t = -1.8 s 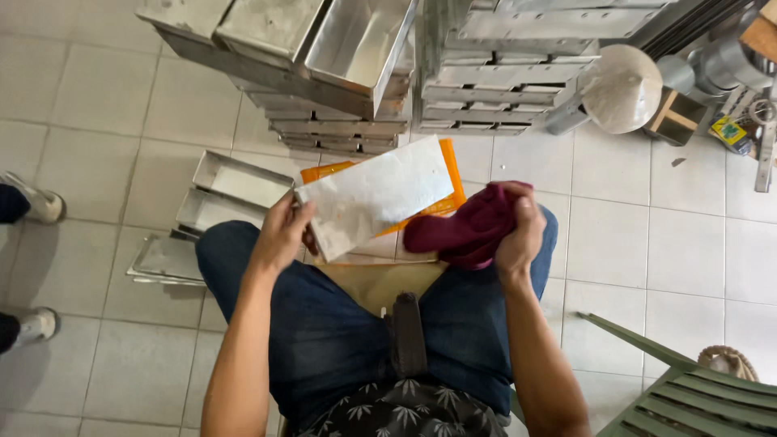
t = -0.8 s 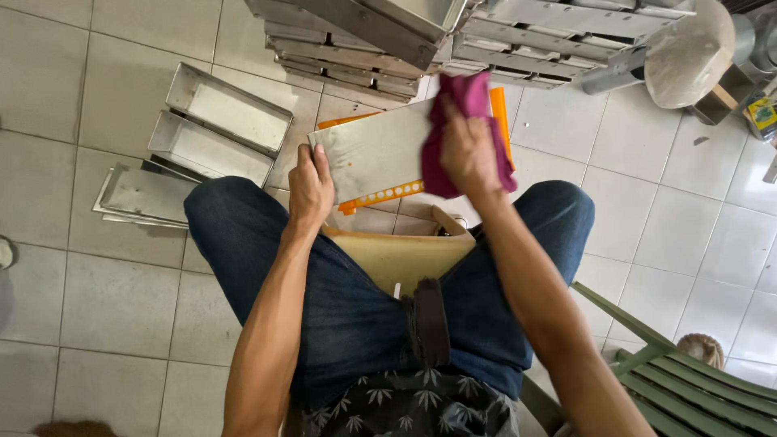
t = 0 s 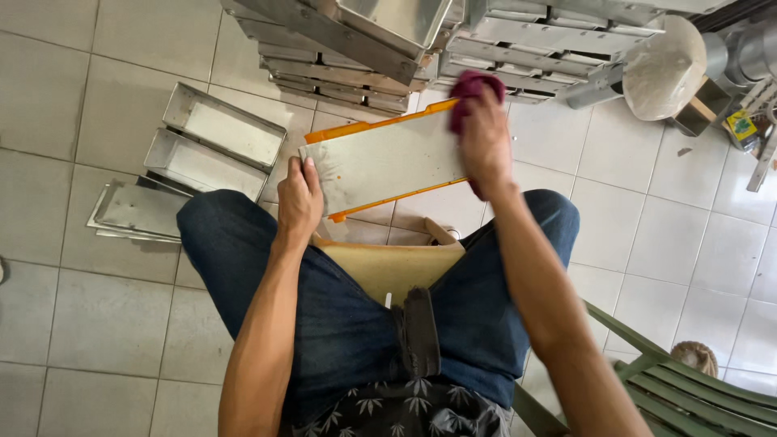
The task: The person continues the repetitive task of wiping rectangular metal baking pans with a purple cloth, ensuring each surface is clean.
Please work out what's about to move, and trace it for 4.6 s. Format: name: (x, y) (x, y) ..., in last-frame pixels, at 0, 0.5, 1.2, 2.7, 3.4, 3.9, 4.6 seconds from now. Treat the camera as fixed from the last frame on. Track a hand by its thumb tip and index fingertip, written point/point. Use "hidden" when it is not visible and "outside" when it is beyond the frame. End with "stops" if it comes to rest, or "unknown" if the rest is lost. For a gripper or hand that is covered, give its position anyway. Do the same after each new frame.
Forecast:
flat rectangular metal pan lid: (391, 161) (384, 161) (395, 150) (400, 165) (400, 167) (412, 158) (409, 159)
purple cloth: (476, 109) (438, 141) (387, 157) (394, 153) (462, 152) (391, 156) (430, 155)
left hand: (309, 166)/(309, 175) (311, 162)/(313, 167) (303, 156)/(315, 168) (303, 156)/(318, 170) (316, 157)/(320, 170) (314, 164)/(321, 175) (322, 164)/(326, 170)
right hand: (466, 117)/(466, 99) (370, 171)/(379, 140) (352, 219)/(341, 202) (320, 192)/(320, 170) (441, 183)/(435, 180) (326, 191)/(322, 167) (365, 183)/(361, 155)

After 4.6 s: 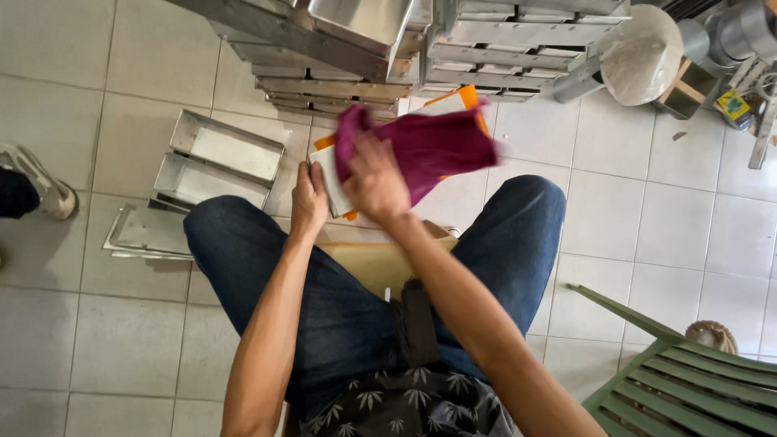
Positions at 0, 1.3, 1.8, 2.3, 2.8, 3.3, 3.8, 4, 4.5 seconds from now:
flat rectangular metal pan lid: (395, 155) (425, 154) (394, 139) (376, 154) (398, 152) stops
purple cloth: (413, 148) (501, 136) (560, 83) (430, 130) (378, 152) (421, 129) (460, 103) (457, 107) (458, 110)
left hand: (313, 166)/(319, 173) (333, 196)/(339, 188) (324, 193)/(331, 190) (324, 194)/(324, 192) (335, 199)/(337, 190) (334, 187)/(335, 185) (338, 194)/(339, 193) (339, 194)/(339, 192) (339, 188)/(339, 187)
right hand: (355, 180)/(349, 154) (532, 122)/(532, 109) (597, 98)/(596, 88) (401, 160)/(403, 123) (355, 193)/(329, 170) (383, 163)/(376, 138) (432, 135)/(448, 85) (426, 129)/(440, 86) (423, 122)/(436, 82)

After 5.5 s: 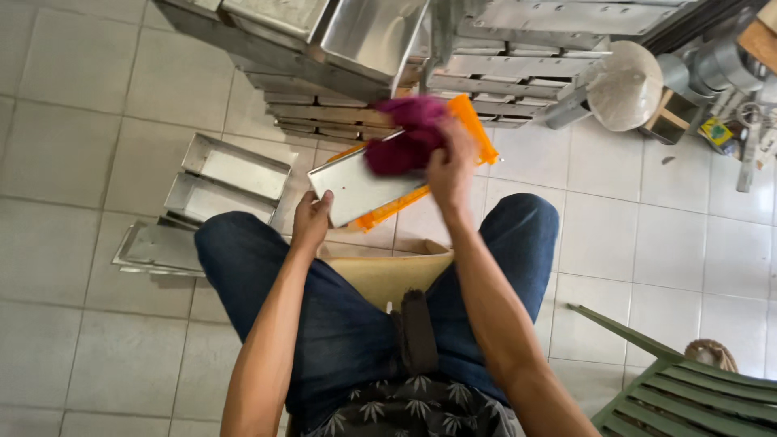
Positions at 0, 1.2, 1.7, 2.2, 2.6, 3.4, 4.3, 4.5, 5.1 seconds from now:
flat rectangular metal pan lid: (386, 174) (395, 170) (392, 175) (405, 170) (398, 180) (396, 155) (382, 140) (392, 134) (412, 142)
purple cloth: (409, 136) (387, 172) (418, 167) (368, 198) (448, 147) (438, 137) (409, 162) (425, 154) (542, 102)
left hand: (337, 198)/(335, 201) (338, 193)/(338, 198) (335, 191)/(336, 197) (334, 198)/(341, 200) (341, 197)/(338, 201) (383, 150)/(378, 139) (379, 161)/(369, 174) (368, 163)/(360, 170) (401, 168)/(398, 167)
right hand: (437, 163)/(430, 131) (383, 207)/(361, 180) (422, 191)/(408, 196) (358, 231)/(347, 225) (453, 175)/(440, 162) (436, 168)/(456, 117) (417, 147)/(432, 150) (418, 135)/(429, 139) (576, 120)/(563, 90)

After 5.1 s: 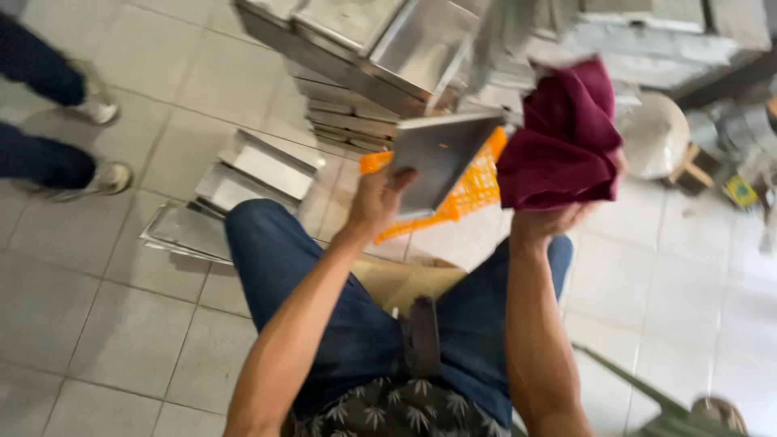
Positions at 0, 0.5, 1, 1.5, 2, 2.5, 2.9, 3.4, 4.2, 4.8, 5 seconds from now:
flat rectangular metal pan lid: (437, 160) (427, 209) (447, 206) (389, 175) (406, 193) (402, 197) (404, 202) (410, 196) (411, 198) (426, 186) (416, 195)
purple cloth: (561, 136) (457, 147) (471, 143) (497, 199) (502, 221) (483, 184) (444, 193) (431, 193) (468, 177) (408, 206) (436, 190)
left hand: (424, 182)/(421, 181) (408, 202)/(400, 215) (446, 199)/(426, 213) (418, 200)/(428, 180) (412, 230)/(400, 194) (336, 190)/(326, 195) (332, 200)/(336, 205) (347, 204)/(341, 204) (352, 211)/(349, 215) (338, 194)/(354, 193) (357, 199)/(355, 208)
right hand: (590, 154)/(581, 127) (416, 161)/(416, 149) (476, 154)/(463, 148) (537, 173)/(531, 164) (494, 195)/(507, 194) (490, 185)/(494, 162) (399, 198)/(405, 173) (395, 191)/(396, 168) (439, 185)/(442, 166) (352, 229)/(345, 207) (414, 205)/(410, 190)

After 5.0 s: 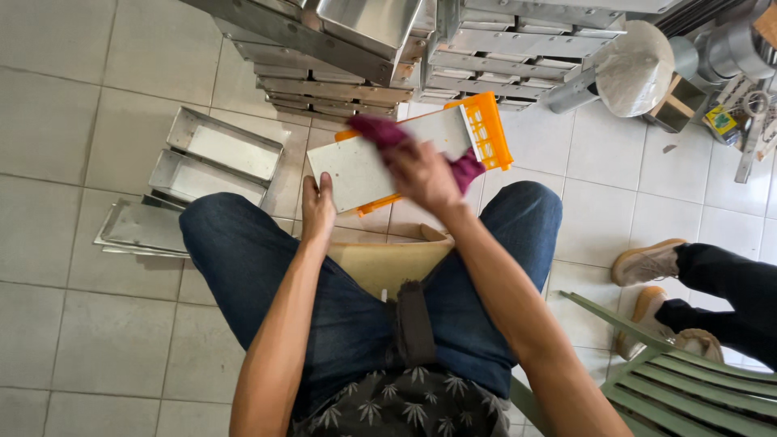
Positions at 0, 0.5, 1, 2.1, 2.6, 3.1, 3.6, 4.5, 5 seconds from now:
flat rectangular metal pan lid: (391, 159) (396, 158) (398, 165) (406, 149) (397, 155) (402, 153) (404, 156) (337, 108) (326, 105)
purple cloth: (413, 152) (409, 168) (473, 134) (404, 171) (479, 138) (419, 153) (455, 142) (389, 179) (447, 204)
left hand: (326, 171)/(326, 181) (327, 173)/(318, 176) (332, 179)/(328, 185) (333, 169)/(336, 176) (364, 187)/(321, 155) (405, 207)/(368, 143) (387, 220)/(367, 148) (356, 231)/(392, 188) (284, 160)/(350, 133)
right hand: (390, 171)/(384, 155) (361, 186)/(353, 165) (449, 152)/(450, 129) (356, 189)/(344, 169) (509, 125)/(523, 102) (397, 172)/(393, 154) (464, 142)/(467, 118) (399, 248)/(393, 196) (463, 227)/(427, 224)

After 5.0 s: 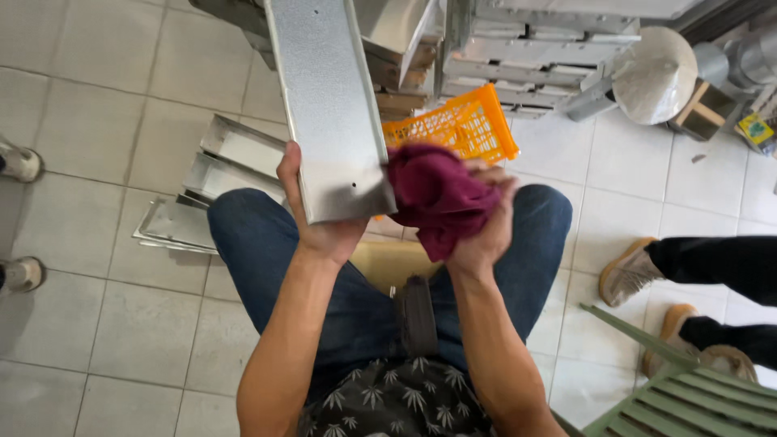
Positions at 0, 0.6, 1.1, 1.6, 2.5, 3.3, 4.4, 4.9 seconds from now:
flat rectangular metal pan lid: (330, 103) (355, 81) (356, 97) (346, 91) (308, 67) (124, 134) (201, 196) (184, 191)
purple cloth: (439, 194) (401, 163) (377, 190) (439, 158) (385, 159) (253, 165) (303, 197) (310, 194)
left hand: (292, 151)/(353, 129) (317, 135)/(369, 112) (303, 165)/(351, 130) (360, 171)/(328, 78) (355, 208)/(321, 116) (186, 152)/(120, 140) (203, 193)/(214, 209) (193, 194)/(198, 194)
right hand: (453, 215)/(422, 214) (384, 201)/(371, 202) (371, 226)/(349, 229) (430, 172)/(428, 159) (385, 195)/(367, 182) (204, 184)/(198, 152) (299, 200)/(305, 186) (318, 191)/(322, 186)

